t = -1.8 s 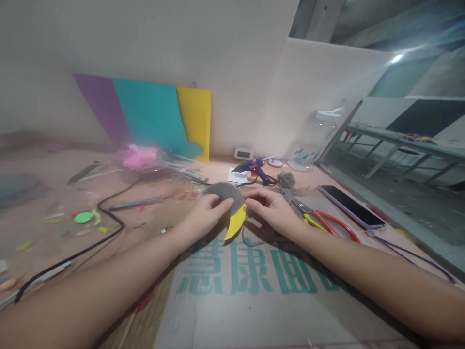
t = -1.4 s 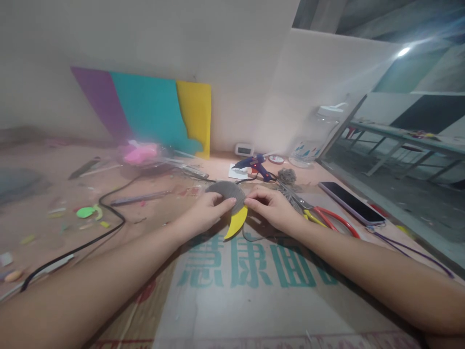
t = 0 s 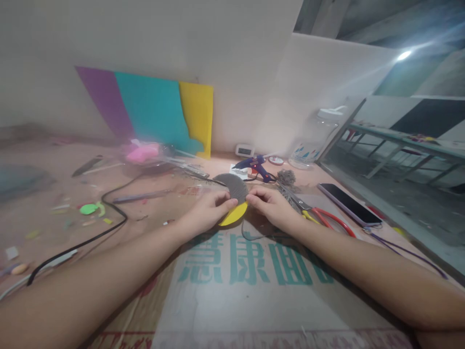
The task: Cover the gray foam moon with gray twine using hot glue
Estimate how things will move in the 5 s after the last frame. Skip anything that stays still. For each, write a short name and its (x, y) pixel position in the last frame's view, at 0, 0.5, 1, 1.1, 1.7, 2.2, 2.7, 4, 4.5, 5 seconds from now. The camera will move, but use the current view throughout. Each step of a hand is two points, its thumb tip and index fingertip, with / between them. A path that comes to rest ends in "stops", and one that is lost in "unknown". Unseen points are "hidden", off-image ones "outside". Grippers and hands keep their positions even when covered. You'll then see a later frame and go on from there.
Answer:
gray and yellow foam moon: (239, 195) (240, 196) (240, 194) (239, 193) (239, 193) (223, 190) (231, 188) (231, 188) (230, 185) (227, 185)
blue hot glue gun: (256, 165) (256, 165) (256, 165) (256, 165) (256, 165) (256, 165) (256, 165) (252, 162) (273, 152) (280, 203)
gray twine: (251, 235) (251, 235) (251, 234) (251, 234) (250, 234) (285, 201) (266, 224) (263, 220) stops
left hand: (240, 200)/(228, 211) (240, 200)/(227, 213) (237, 197)/(227, 209) (237, 196)/(227, 207) (238, 196)/(229, 199) (236, 190)/(237, 192) (236, 191)/(230, 196) (230, 191)/(221, 203) (230, 190)/(226, 194) (227, 185)/(223, 192)
right hand: (245, 197)/(250, 206) (245, 195)/(248, 201) (248, 192)/(249, 201) (245, 197)/(247, 200) (246, 198)/(246, 201) (243, 207)/(239, 205) (248, 193)/(249, 196) (250, 172)/(251, 175) (263, 160)/(259, 163) (264, 211)/(270, 209)

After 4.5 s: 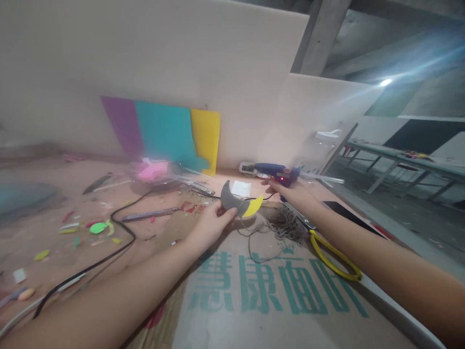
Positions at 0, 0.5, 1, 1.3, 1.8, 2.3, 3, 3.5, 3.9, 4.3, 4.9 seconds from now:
blue hot glue gun: (278, 173) (287, 224) (281, 223) (280, 223) (279, 224) (280, 224) (280, 223) (281, 221) (282, 220) (282, 219) (283, 214)
right hand: (269, 180)/(264, 182) (272, 232)/(277, 230) (270, 230)/(275, 229) (269, 229)/(276, 231) (268, 231)/(275, 231) (267, 230)/(276, 232) (269, 230)/(276, 232) (269, 228)/(278, 230) (271, 226)/(277, 229) (272, 224)/(277, 228) (272, 219)/(271, 219)

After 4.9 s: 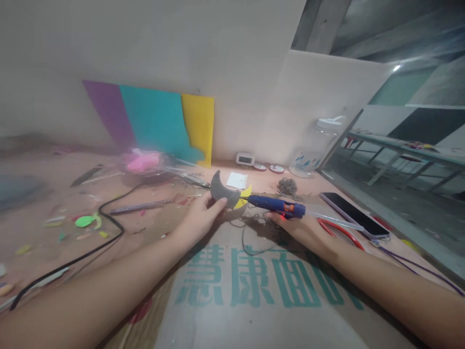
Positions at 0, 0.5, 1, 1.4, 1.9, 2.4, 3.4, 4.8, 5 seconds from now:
gray and yellow foam moon: (228, 197) (230, 197) (229, 198) (228, 196) (231, 199) (231, 199) (224, 195) (236, 213) (237, 216)
blue hot glue gun: (279, 206) (280, 203) (280, 202) (292, 188) (288, 158) (252, 170) (255, 172) stops
gray twine: (267, 229) (267, 229) (267, 229) (267, 229) (267, 229) (267, 229) (273, 230) (281, 224) (281, 225)
left hand: (228, 199)/(226, 203) (228, 200)/(227, 202) (229, 201)/(226, 204) (230, 198)/(225, 202) (231, 201)/(227, 206) (230, 201)/(227, 207) (226, 199)/(223, 205) (230, 216)/(228, 221) (231, 220)/(230, 223)
right hand: (267, 211)/(266, 211) (266, 209)/(266, 203) (265, 208)/(267, 205) (281, 193)/(281, 211) (280, 163)/(276, 173) (252, 176)/(252, 179) (247, 200)/(244, 206) (261, 195)/(260, 198) (259, 195)/(259, 198)

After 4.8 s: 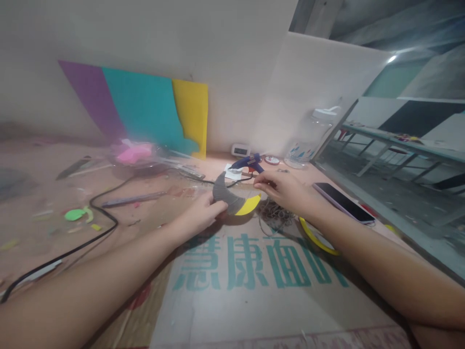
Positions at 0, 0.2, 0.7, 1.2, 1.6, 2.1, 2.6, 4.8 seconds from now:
gray and yellow foam moon: (232, 203) (233, 206) (232, 201) (229, 195) (232, 191) (232, 194) (232, 193) (227, 190)
left hand: (226, 206)/(224, 211) (227, 210)/(226, 213) (224, 203)/(223, 206) (225, 198)/(223, 201) (234, 203)/(224, 174) (231, 202)/(231, 185) (229, 202)/(231, 184) (221, 186)/(221, 191)
right hand: (257, 185)/(255, 188) (255, 186)/(255, 189) (257, 190)/(246, 188) (248, 186)/(250, 194) (250, 185)/(248, 190) (248, 188)/(247, 195) (245, 195)/(244, 201) unknown

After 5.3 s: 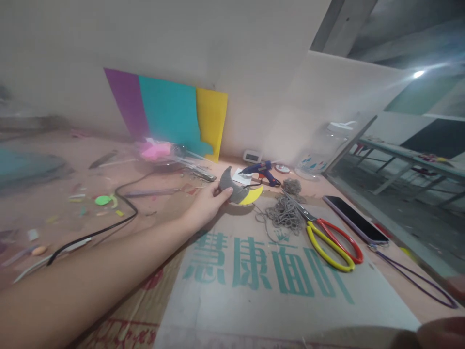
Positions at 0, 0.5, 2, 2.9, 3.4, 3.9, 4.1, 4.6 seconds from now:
gray and yellow foam moon: (238, 194) (238, 194) (238, 193) (237, 194) (240, 195) (243, 205) stops
gray twine: (284, 214) (284, 214) (289, 207) (272, 232) (286, 205) (288, 205) stops
left hand: (235, 189)/(232, 194) (233, 187)/(229, 194) (234, 187)/(229, 198) (233, 187)/(226, 201) (236, 189)/(228, 201) (242, 198)/(231, 209) stops

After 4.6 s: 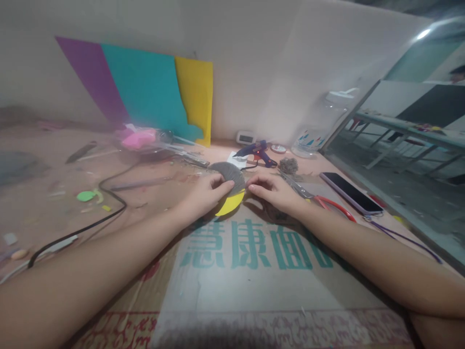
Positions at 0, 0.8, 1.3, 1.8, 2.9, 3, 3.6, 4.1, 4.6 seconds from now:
gray and yellow foam moon: (237, 184) (236, 182) (237, 182) (233, 175) (233, 177) (233, 177) (231, 174) (226, 170) (227, 169)
blue hot glue gun: (257, 149) (257, 149) (257, 149) (257, 149) (255, 149) (255, 150) (274, 141) (269, 184) (267, 184)
gray twine: (288, 183) (272, 211) (286, 183) (268, 210) (278, 193) stops
left hand: (235, 183)/(224, 194) (233, 180)/(222, 192) (235, 181)/(225, 192) (230, 174)/(222, 186) (230, 175)/(224, 185) (230, 175)/(224, 185) (227, 173)/(222, 185) (225, 169)/(221, 181) (225, 169)/(222, 177)
right hand: (247, 188)/(248, 190) (250, 182)/(246, 176) (243, 189)/(242, 193) (252, 196)/(253, 199) (256, 160)/(257, 157) (255, 160)/(257, 157) (261, 153)/(258, 158) (259, 191)/(261, 195) (258, 193)/(260, 195)

